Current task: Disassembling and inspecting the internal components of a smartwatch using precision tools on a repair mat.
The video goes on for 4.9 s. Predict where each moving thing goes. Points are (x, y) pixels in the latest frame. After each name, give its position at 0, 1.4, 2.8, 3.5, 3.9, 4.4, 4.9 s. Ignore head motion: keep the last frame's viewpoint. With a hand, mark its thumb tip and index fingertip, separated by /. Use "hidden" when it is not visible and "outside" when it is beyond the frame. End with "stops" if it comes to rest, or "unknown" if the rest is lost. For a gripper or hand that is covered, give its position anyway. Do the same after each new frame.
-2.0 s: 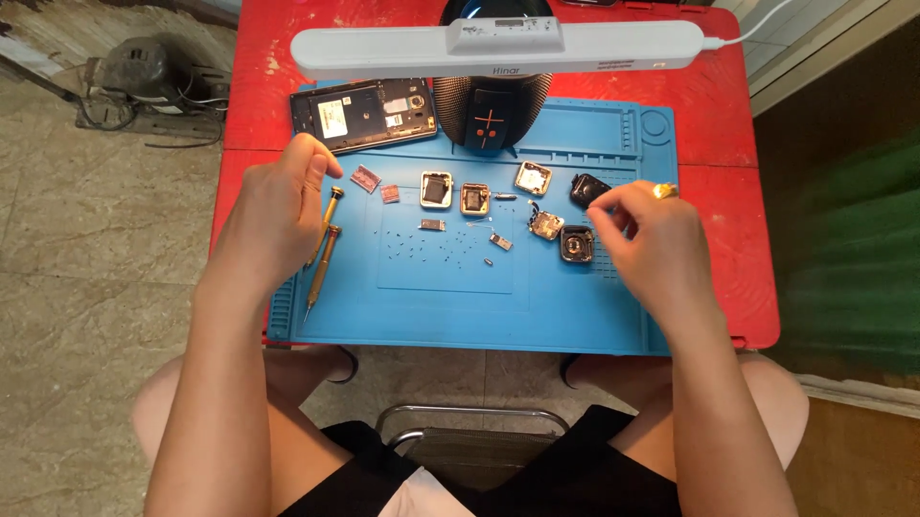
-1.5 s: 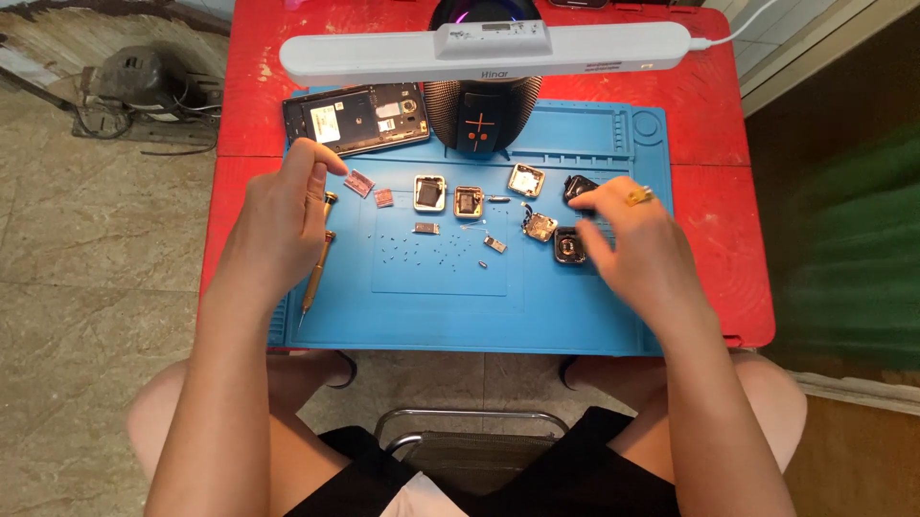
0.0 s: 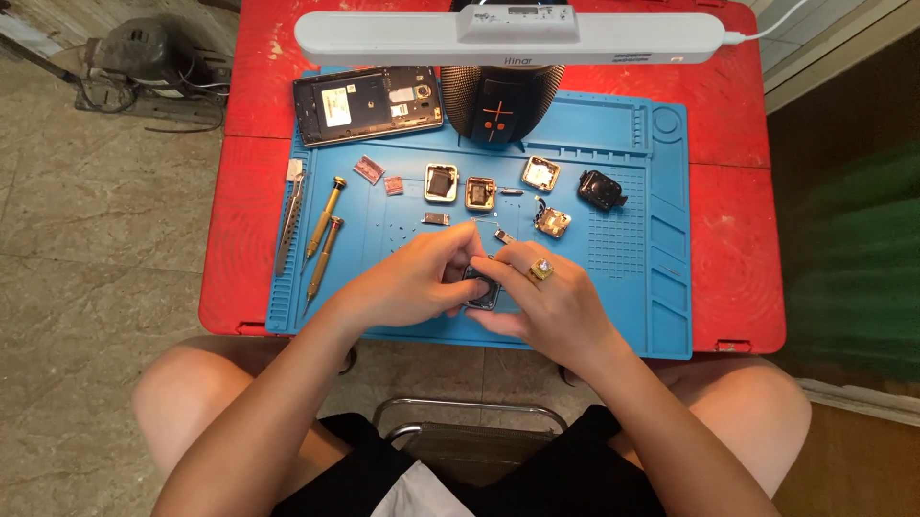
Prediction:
dark square watch back casing: (482, 289) (528, 227) (519, 234) (544, 221) (548, 220) (604, 237) (603, 235)
silver watch casing: (440, 182) (452, 186) (451, 171) (445, 168) (441, 161) (454, 177) (506, 250)
left hand: (485, 288)/(488, 278) (449, 184)/(444, 179) (448, 171)/(438, 177) (441, 167)/(434, 172) (435, 156)/(430, 167) (446, 166)/(445, 176) (501, 237)/(497, 241)
right hand: (474, 297)/(479, 268) (523, 241)/(530, 201) (515, 255)/(526, 200) (538, 238)/(549, 194) (542, 235)/(551, 194) (603, 258)/(614, 224) (484, 276)/(497, 217)

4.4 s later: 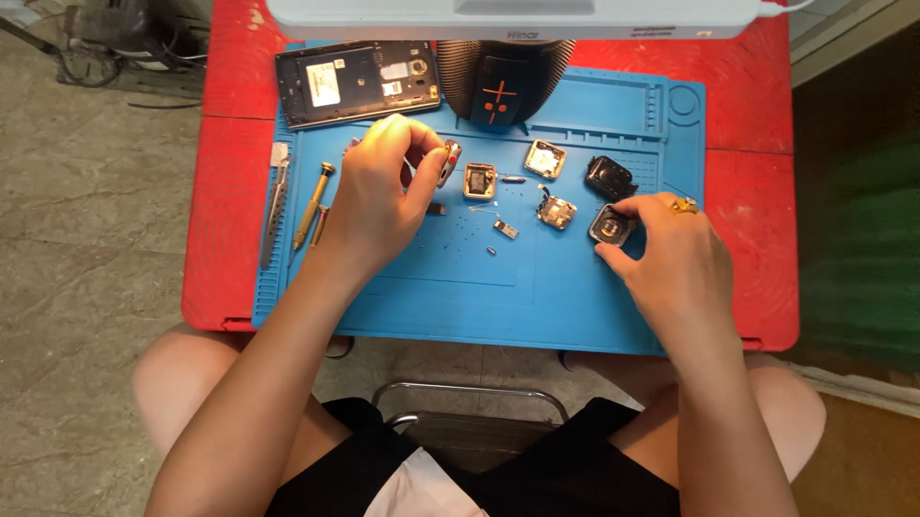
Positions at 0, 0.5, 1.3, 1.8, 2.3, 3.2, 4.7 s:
silver watch casing: (448, 162) (503, 243) (503, 233) (497, 239) (502, 238) (501, 237) (491, 258)
small black watch battery: hidden hidden (500, 232) (494, 240) (498, 238) (447, 175) hidden
left hand: (441, 150)/(439, 160) (500, 227)/(496, 232) (489, 222)/(488, 231) (483, 218)/(487, 224) (486, 232)/(480, 233) (433, 172)/(449, 175) (470, 185)/(463, 172)
right hand: (609, 248)/(622, 212) (481, 269)/(496, 206) (489, 263)/(498, 197) (488, 260)/(486, 198) (509, 257)/(494, 202) (511, 256)/(493, 206) (503, 273)/(479, 233)

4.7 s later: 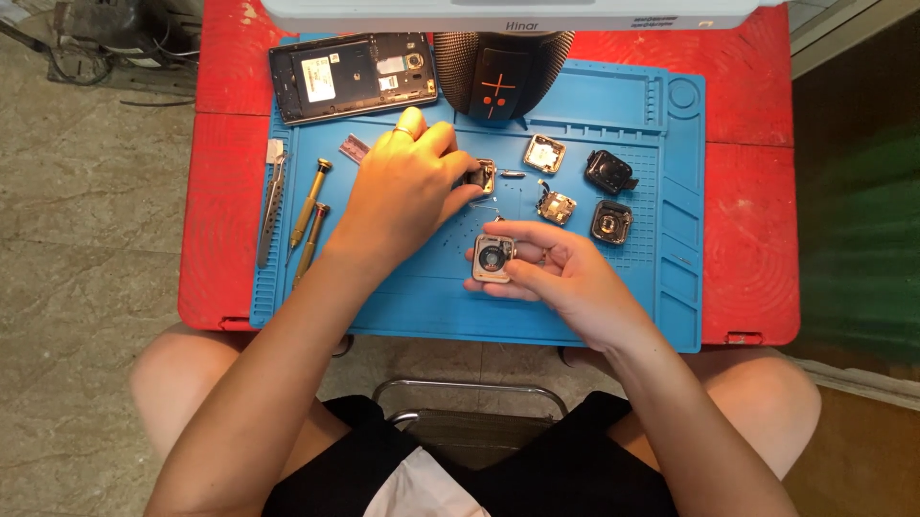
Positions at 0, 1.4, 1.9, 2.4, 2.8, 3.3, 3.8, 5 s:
dark square watch back casing: (611, 221) (611, 221) (611, 221) (611, 221) (611, 221) (611, 222) (610, 223) (554, 237)
silver watch casing: (493, 257) (516, 231) (507, 241) (506, 237) (495, 242) (447, 158) (432, 152) (429, 160)
small black watch battery: hidden hidden (430, 143) (502, 230) (492, 241) (441, 160) (427, 153) (426, 161)
left hand: (471, 184)/(464, 170) (481, 204)/(480, 175) (421, 142)/(417, 140) (479, 214)/(473, 244) (493, 259)/(485, 228) (448, 175)/(439, 156) (429, 163)/(424, 137) (437, 224)/(457, 212)
right hand: (505, 271)/(480, 231) (522, 234)/(503, 203) (518, 240)/(495, 213) (516, 241)/(498, 211) (508, 241)/(494, 199) (556, 222)/(546, 181) (613, 230)/(615, 207) (567, 258)/(567, 257)

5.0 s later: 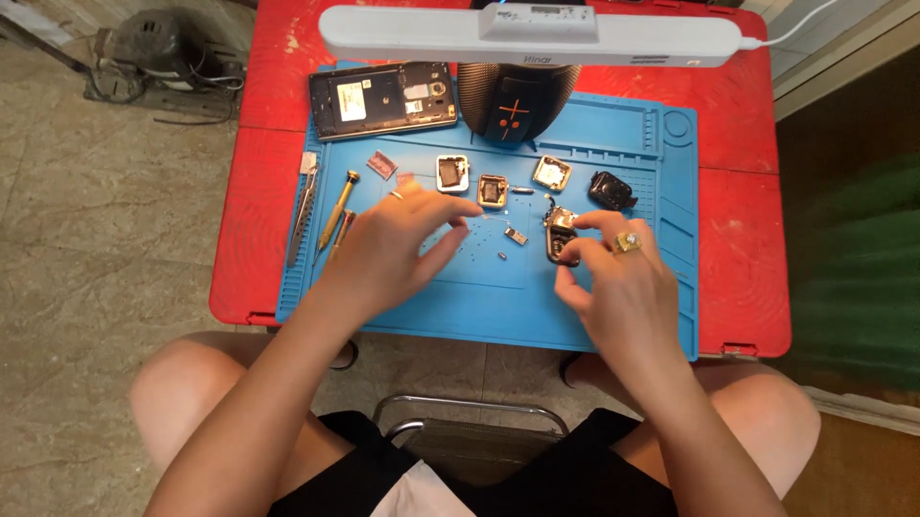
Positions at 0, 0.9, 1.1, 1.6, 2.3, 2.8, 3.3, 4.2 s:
dark square watch back casing: (562, 246) (505, 264) (510, 259) (502, 245) (511, 255) (511, 269) stops
left hand: (457, 229)/(476, 219) (479, 224)/(492, 223) (475, 221)/(491, 222) (483, 235)/(493, 222) (500, 275)/(511, 228) (503, 299)/(508, 251) (505, 295)/(513, 247) (502, 292)/(513, 238)
right hand: (573, 266)/(574, 264) (520, 274)/(521, 284) (526, 272)/(527, 284) (503, 285)/(528, 227) (537, 259)/(523, 233) stops

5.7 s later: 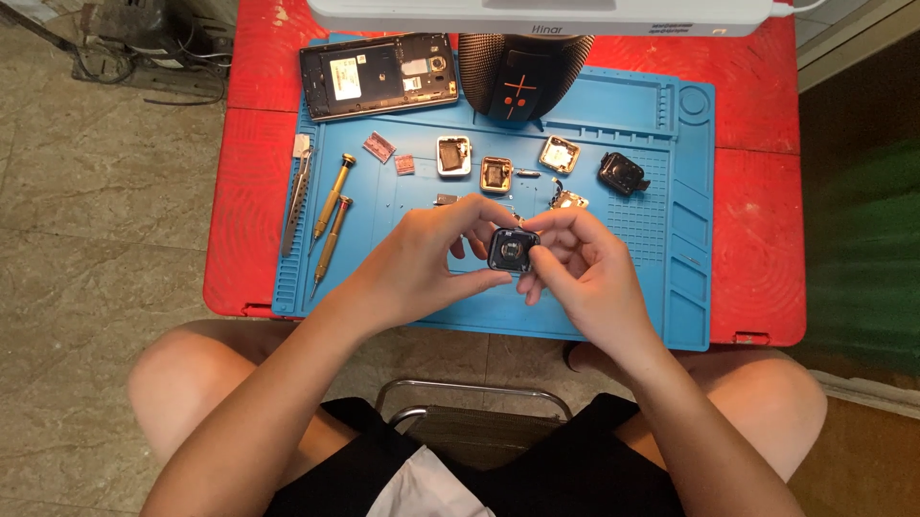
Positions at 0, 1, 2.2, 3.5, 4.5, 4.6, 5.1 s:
dark square watch back casing: (512, 250) (564, 237) (521, 288) (545, 256) stops
watch logic board with flex cables: (569, 201) (569, 201) (564, 208) (567, 224) (550, 248) (550, 244) (577, 220)
left hand: (504, 282)/(512, 229) (424, 190)/(443, 185) (511, 305)/(505, 267) (532, 246)/(525, 210) (540, 260)/(561, 229) (526, 262)/(550, 222) (529, 256)/(519, 263)
right hand: (534, 250)/(521, 228) (570, 249)/(549, 193) (562, 225)/(566, 198) (560, 242)/(584, 209) (550, 257)/(547, 242) (565, 251)/(565, 235) (590, 217)/(586, 209)

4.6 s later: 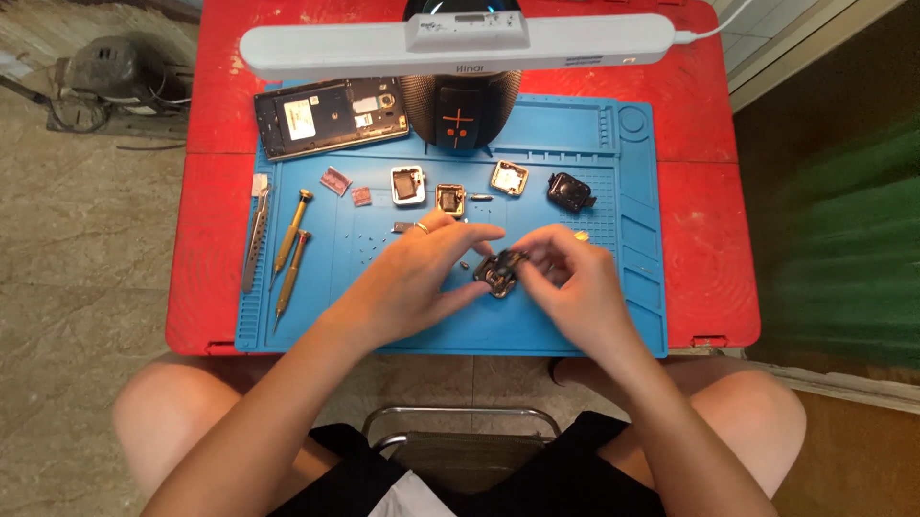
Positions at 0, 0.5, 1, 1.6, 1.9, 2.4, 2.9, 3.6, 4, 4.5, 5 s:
dark square watch back casing: (496, 277) (500, 280) (458, 293) (454, 296) stops
watch logic board with flex cables: (505, 263) (529, 238) (498, 256) (468, 275) (474, 271) (484, 259) (445, 243) (428, 228) (437, 234) (440, 244) (468, 263)
left hand: (481, 281)/(499, 241) (487, 275)/(478, 282) (463, 302)/(437, 299) (452, 284)/(466, 262) (455, 280)/(468, 258) (458, 267)/(469, 246) (437, 248)/(444, 244) (425, 240)/(422, 230) (434, 249)/(431, 237) (439, 255)/(433, 213) (464, 279)/(472, 256)
right hand: (521, 268)/(519, 253) (542, 234)/(537, 227) (512, 257)/(497, 240) (478, 278)/(474, 266) (481, 275)/(478, 262) (492, 261)/(489, 250) (467, 287)/(473, 241) (467, 318)/(472, 275) (467, 320)/(473, 279) (468, 318)/(470, 277) (475, 274)/(481, 269)

